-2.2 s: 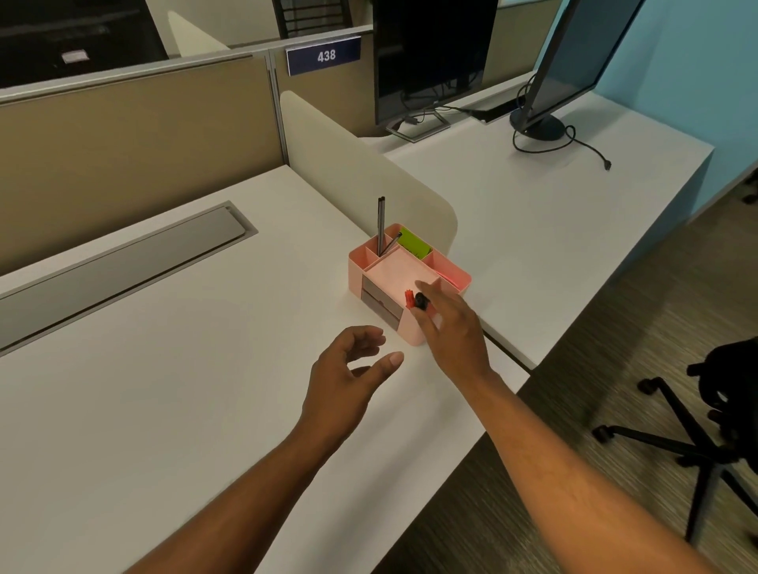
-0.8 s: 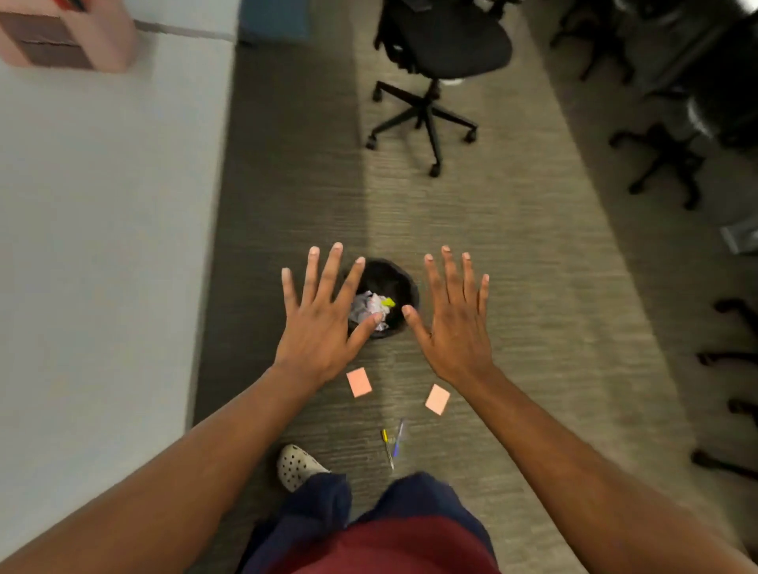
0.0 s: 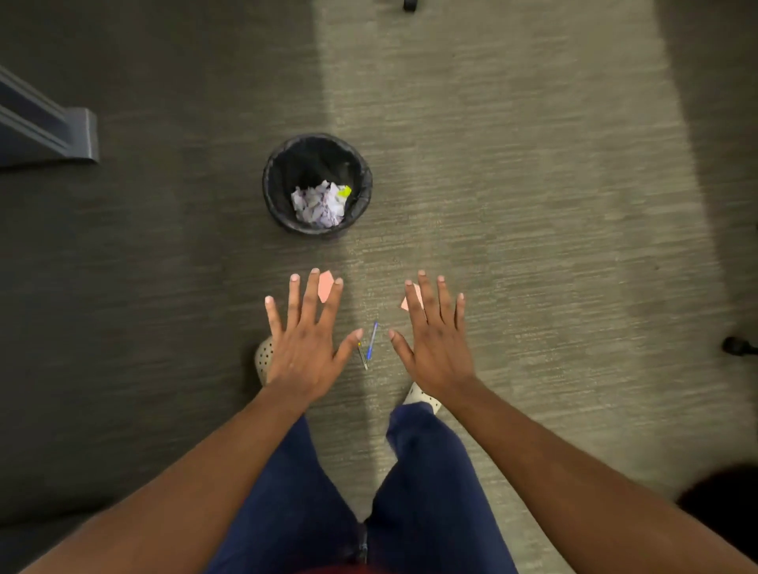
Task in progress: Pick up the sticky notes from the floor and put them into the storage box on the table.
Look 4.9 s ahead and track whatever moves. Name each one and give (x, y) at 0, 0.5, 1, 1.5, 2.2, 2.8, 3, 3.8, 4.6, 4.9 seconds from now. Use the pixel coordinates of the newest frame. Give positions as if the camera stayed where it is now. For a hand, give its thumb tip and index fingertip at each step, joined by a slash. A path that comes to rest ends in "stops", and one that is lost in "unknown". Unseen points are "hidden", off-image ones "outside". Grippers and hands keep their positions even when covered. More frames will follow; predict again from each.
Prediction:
pink sticky note pad: (411, 298) (411, 298) (411, 298) (411, 297) (308, 302) (297, 297) (305, 291) (298, 260) outside outside
pink sticky note pad: (326, 285) (326, 285) (326, 285) (326, 285) (325, 286) (328, 287) (325, 300) (330, 271) outside outside
left hand: (359, 328)/(336, 282) (357, 339)/(348, 312) (361, 335)/(354, 311) (357, 331)/(352, 311) (309, 308)/(307, 307) (293, 305)/(295, 302) (309, 302)/(312, 298) (312, 284)/(314, 269) outside outside
right hand: (392, 330)/(413, 284) (375, 339)/(387, 315) (395, 326)/(402, 322) (413, 300)/(427, 297) (331, 290)/(338, 293) (328, 291)/(337, 287) (327, 304)/(335, 300) (325, 271)/(337, 244) outside outside

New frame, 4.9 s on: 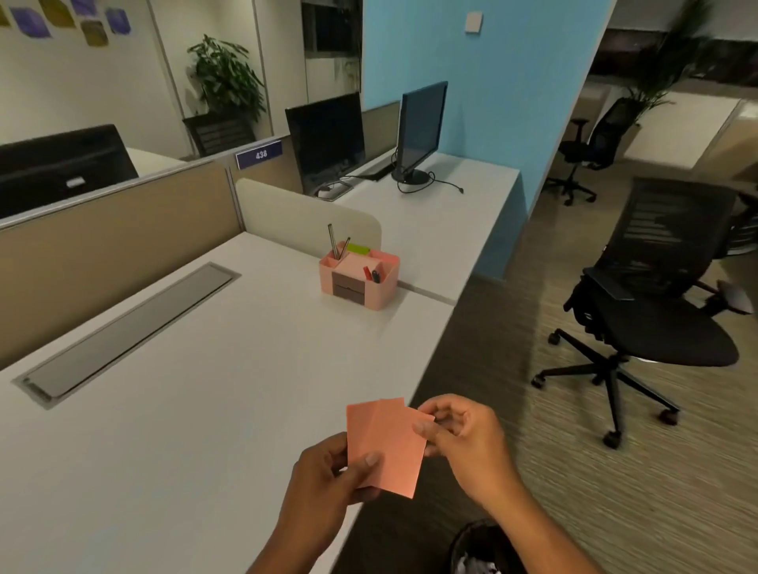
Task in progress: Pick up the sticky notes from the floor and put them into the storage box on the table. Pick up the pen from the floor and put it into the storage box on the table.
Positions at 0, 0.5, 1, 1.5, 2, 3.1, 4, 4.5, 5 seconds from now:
pink sticky note pad: (370, 436) (376, 333) (376, 293) (375, 258) (395, 215) (383, 256) stops
pink sticky note pad: (400, 450) (412, 240) (386, 242) (383, 259) stops
left hand: (377, 449)/(373, 432) (373, 340)/(372, 339) (373, 298)/(370, 297) (370, 262)/(366, 263) (365, 276)/(360, 271) (392, 284)/(378, 259) outside/(630, 518) outside outside
right hand: (416, 422)/(417, 415) (432, 234)/(431, 227) (399, 233)/(396, 234) (388, 222)/(381, 224) (407, 214)/(406, 206) (403, 282)/(411, 252) outside outside outside

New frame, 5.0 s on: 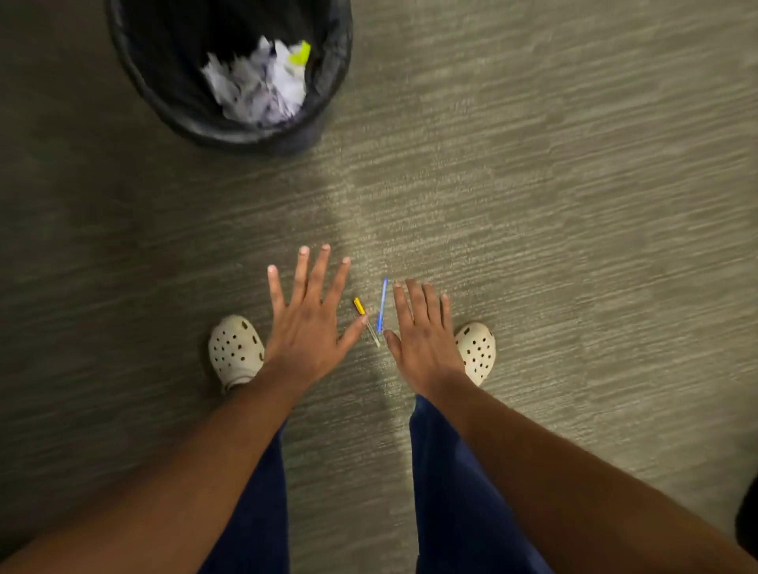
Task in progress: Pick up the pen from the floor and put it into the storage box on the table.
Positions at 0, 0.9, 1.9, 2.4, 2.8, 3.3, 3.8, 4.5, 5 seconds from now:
blue pen: (381, 307) (372, 280) (305, 305) outside hidden hidden hidden hidden hidden
yellow-capped pen: (367, 322) (367, 322) (331, 306) hidden hidden hidden hidden hidden hidden
left hand: (365, 314)/(341, 259) (345, 292)/(356, 308) (308, 309)/(307, 292) unknown
right hand: (391, 327)/(402, 285) (373, 286)/(373, 281) (329, 306)/(330, 296) unknown

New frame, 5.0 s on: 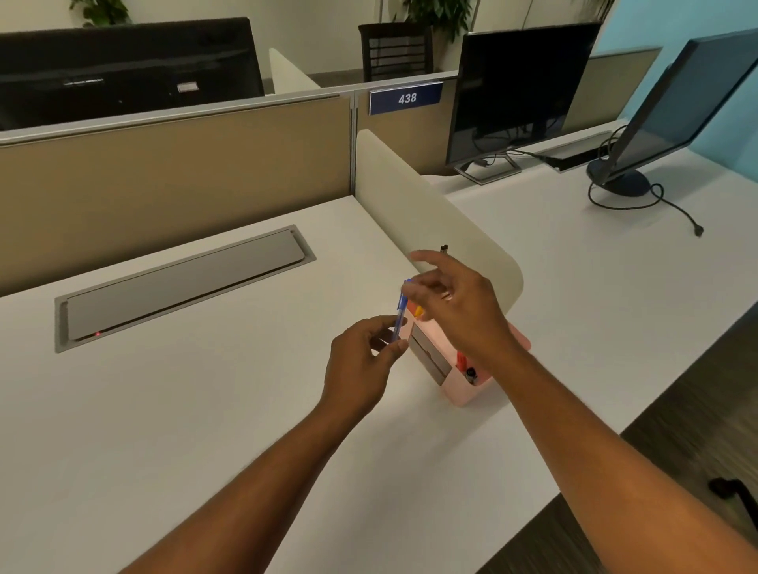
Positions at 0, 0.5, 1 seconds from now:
blue pen: (399, 317) (428, 273) hidden
left hand: (402, 335)/(398, 318) (389, 340)/(379, 308) (381, 326)/(374, 296)
right hand: (404, 283)/(407, 258) (433, 256)/(435, 243) (416, 294)/(410, 302)

